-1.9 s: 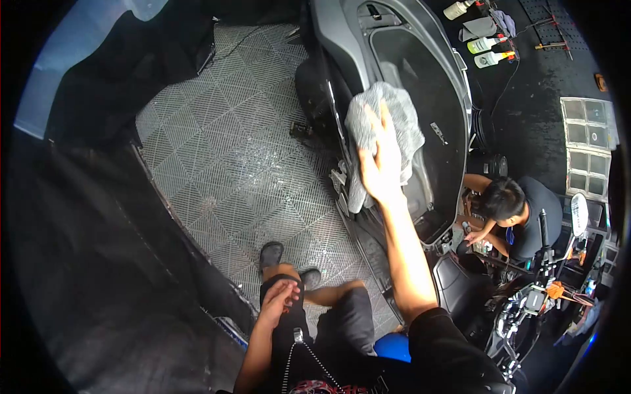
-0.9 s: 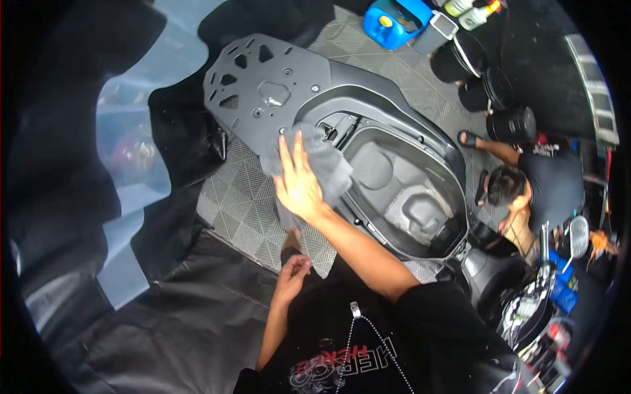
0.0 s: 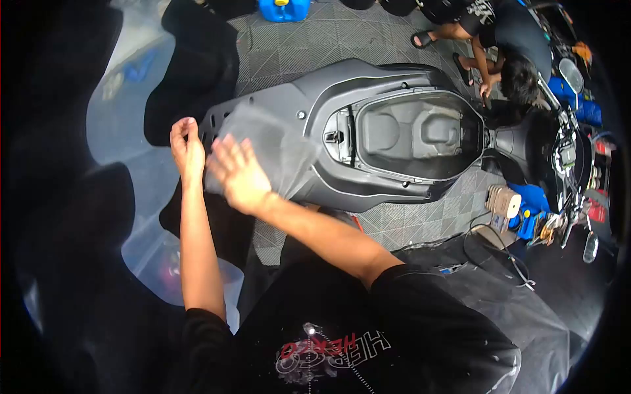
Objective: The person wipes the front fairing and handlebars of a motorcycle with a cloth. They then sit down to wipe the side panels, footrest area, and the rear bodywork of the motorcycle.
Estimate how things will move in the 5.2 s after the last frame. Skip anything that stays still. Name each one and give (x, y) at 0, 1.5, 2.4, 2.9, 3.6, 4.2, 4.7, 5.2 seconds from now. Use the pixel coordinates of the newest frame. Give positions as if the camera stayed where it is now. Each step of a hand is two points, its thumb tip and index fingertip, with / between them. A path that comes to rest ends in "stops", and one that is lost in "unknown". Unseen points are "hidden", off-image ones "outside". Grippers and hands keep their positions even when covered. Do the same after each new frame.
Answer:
grey microfiber cloth: (264, 153) (384, 75) (370, 192) (363, 206) (430, 203) (410, 210) stops
left hand: (191, 119)/(190, 120) (283, 78)/(277, 78) (280, 85)/(276, 81) (345, 128)/(350, 117) stops
right hand: (227, 185)/(212, 159) (376, 56)/(387, 58) (400, 211)/(388, 196) (334, 191)/(348, 186) (412, 205)/(424, 200) (397, 209)/(417, 208) (408, 198)/(427, 207) (415, 204)/(429, 210)

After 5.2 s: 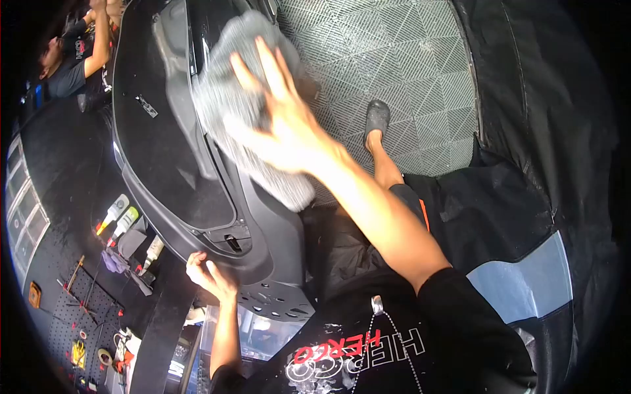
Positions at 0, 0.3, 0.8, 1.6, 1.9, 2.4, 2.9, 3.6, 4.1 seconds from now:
grey microfiber cloth: (251, 108) (271, 156) (269, 152) (342, 120) (280, 102) (262, 87) (261, 83) (273, 29) (251, 70)
right hand: (230, 132)/(235, 62) (263, 199)/(255, 139) (270, 198)/(262, 141) (349, 143)/(346, 112) (264, 95)/(274, 79) (239, 74)/(252, 63) (235, 73)/(249, 59) (249, 6)/outside (231, 70)/(240, 55)

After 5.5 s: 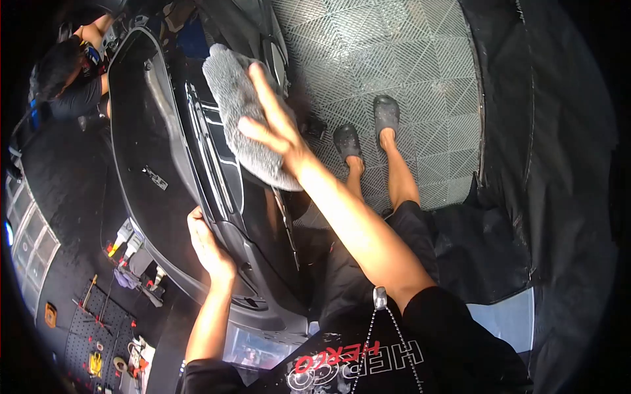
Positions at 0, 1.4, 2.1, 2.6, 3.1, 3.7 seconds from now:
grey microfiber cloth: (248, 118) (213, 92) (279, 191) (300, 256) (308, 270) (310, 279)
left hand: (199, 221)/(208, 206) (195, 214)/(209, 204) (199, 225)/(199, 208) (192, 213)/(204, 197) (194, 209)/(189, 190) (196, 212)/(188, 190)
right hand: (239, 131)/(256, 66) (203, 155)/(184, 117) (270, 210)/(287, 172) (291, 272)/(300, 232) (293, 293)/(299, 273) (307, 309)/(303, 299)

